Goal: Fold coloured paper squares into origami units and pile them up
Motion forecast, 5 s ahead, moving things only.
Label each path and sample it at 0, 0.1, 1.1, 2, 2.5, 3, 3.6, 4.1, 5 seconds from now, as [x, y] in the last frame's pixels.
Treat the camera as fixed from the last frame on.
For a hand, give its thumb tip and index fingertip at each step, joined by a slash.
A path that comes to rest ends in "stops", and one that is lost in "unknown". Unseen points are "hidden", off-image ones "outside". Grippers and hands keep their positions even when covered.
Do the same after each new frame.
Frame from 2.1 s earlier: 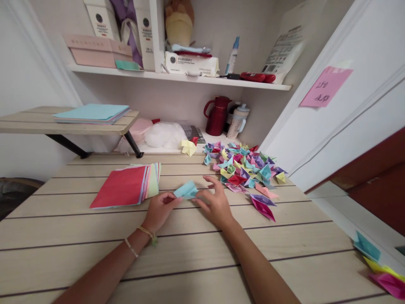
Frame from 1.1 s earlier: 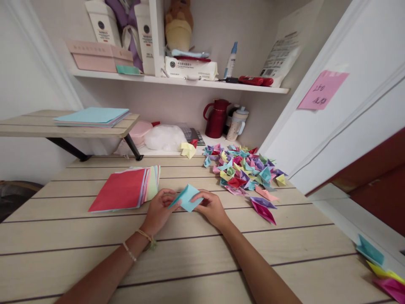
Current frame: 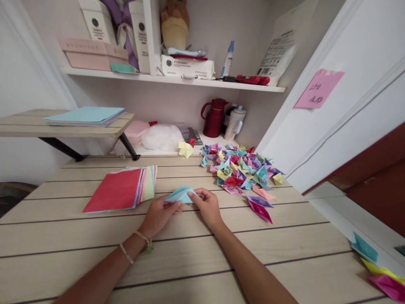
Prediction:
light blue folded origami paper: [182, 195] [181, 195] [177, 188] [172, 183] [172, 181] [181, 192] [180, 189] [181, 189] [183, 195]
left hand: [181, 203]/[182, 204] [181, 203]/[182, 205] [180, 200]/[179, 205] [172, 194]/[171, 196] [168, 191]/[169, 197] [175, 197]/[175, 198] [177, 204]/[177, 191] [178, 203]/[178, 199] [182, 209]/[183, 206]
right hand: [190, 194]/[191, 195] [190, 194]/[191, 195] [184, 201]/[192, 184] [192, 195]/[196, 187] [189, 196]/[190, 189] [189, 197]/[189, 188] [188, 199]/[190, 198] [191, 196]/[194, 189] [189, 199]/[193, 188]

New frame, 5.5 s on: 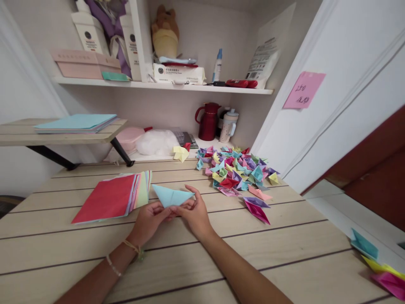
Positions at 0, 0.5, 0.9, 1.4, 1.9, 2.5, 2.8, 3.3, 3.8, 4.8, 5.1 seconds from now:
light blue folded origami paper: [171, 197] [170, 197] [171, 194] [173, 202] [171, 203] [172, 218] [174, 205] [177, 196] [170, 198] [172, 200] [171, 204]
left hand: [174, 210]/[174, 209] [172, 207]/[170, 210] [172, 206]/[172, 206] [173, 209]/[172, 197] [165, 202]/[169, 198] [170, 209]/[172, 204] [168, 203]/[172, 199] [173, 209]/[171, 200] [172, 207]/[174, 206] [172, 209]/[172, 208] [171, 207]/[171, 210]
right hand: [174, 209]/[186, 188] [207, 186]/[213, 181] [182, 203]/[184, 204] [180, 209]/[179, 199] [187, 205]/[178, 198] [182, 208]/[175, 207] [183, 204]/[183, 193] [185, 201]/[187, 198] [184, 204]/[181, 201] [178, 209]/[175, 216] [187, 202]/[182, 209]

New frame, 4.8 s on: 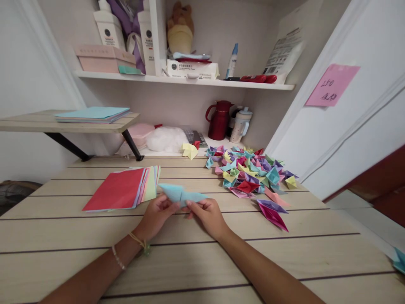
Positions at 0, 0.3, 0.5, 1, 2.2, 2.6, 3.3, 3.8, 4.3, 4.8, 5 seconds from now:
light blue folded origami paper: [181, 195] [179, 199] [183, 201] [182, 205] [185, 206] [187, 207] [189, 209] stops
right hand: [187, 205]/[183, 212] [196, 197]/[190, 205] [197, 197]/[190, 200] [192, 209]/[187, 203] [192, 209]/[191, 210] [192, 208]/[190, 207] [194, 203]/[192, 202] [194, 203]/[194, 203] [194, 202]/[194, 202] [193, 209]/[191, 199] [191, 212]/[186, 206]

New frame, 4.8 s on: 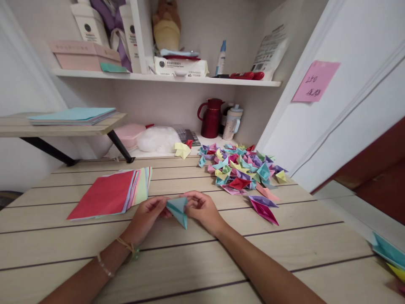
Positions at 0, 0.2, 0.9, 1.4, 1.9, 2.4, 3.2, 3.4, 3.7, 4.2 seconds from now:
light blue folded origami paper: [178, 210] [179, 212] [177, 214] [179, 210] [183, 216] [188, 213] [182, 222] [182, 223] [181, 223] [180, 211]
left hand: [169, 202]/[172, 205] [171, 203]/[173, 209] [178, 218]/[180, 204] [173, 207]/[172, 200] [179, 217]/[181, 201] [175, 210]/[180, 201] [174, 205]/[175, 205] [175, 207]/[175, 209] [174, 208]/[174, 205] [175, 209]/[174, 196]
right hand: [183, 210]/[182, 200] [181, 214]/[177, 208] [184, 214]/[175, 198] [188, 202]/[181, 195] [188, 208]/[182, 198] [187, 206]/[187, 197] [187, 214]/[177, 208] [184, 214]/[177, 210] [181, 216]/[176, 209] [190, 207]/[180, 199]

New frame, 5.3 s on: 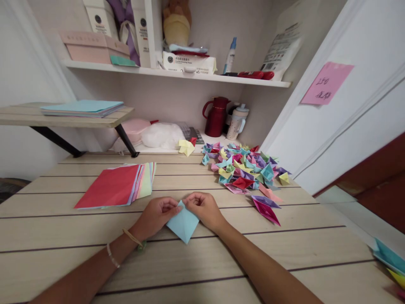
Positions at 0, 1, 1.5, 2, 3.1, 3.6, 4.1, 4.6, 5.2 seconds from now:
light blue folded origami paper: [184, 222] [180, 198] [181, 201] [185, 202] [182, 201] [177, 186] [182, 191] [179, 198] [177, 202]
left hand: [182, 209]/[182, 211] [176, 200]/[176, 194] [178, 205]/[178, 200] [177, 203]/[178, 201] [177, 200]/[181, 197] [171, 193]/[174, 188] [175, 197]/[173, 187] [169, 194]/[172, 190] [171, 197]/[173, 196]
right hand: [184, 202]/[185, 205] [185, 209]/[183, 196] [186, 206]/[184, 200] [189, 197]/[189, 198] [190, 194]/[188, 189] [182, 208]/[183, 193] [194, 196]/[192, 196] [193, 201]/[186, 196] [185, 207]/[183, 197]

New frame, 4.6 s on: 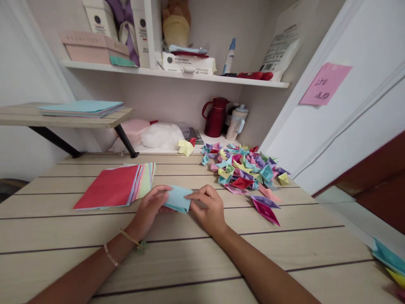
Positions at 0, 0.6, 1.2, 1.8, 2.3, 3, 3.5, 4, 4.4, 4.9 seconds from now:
light blue folded origami paper: [178, 198] [176, 203] [183, 204] [181, 210] [180, 204] [184, 198] [179, 200] [179, 199] [181, 200] [185, 202]
left hand: [168, 194]/[171, 191] [170, 198]/[172, 196] [177, 204]/[177, 201] [180, 208]/[179, 194] [177, 202]/[174, 192] [177, 212]/[179, 197] [174, 199]/[173, 201] [175, 203]/[175, 196] [175, 203]/[180, 197] [180, 212]/[177, 196]
right hand: [192, 201]/[186, 197] [185, 207]/[182, 197] [191, 194]/[191, 200] [187, 200]/[188, 193] [189, 196]/[186, 189] [195, 191]/[190, 191] [183, 208]/[181, 197] [185, 204]/[182, 197] stops

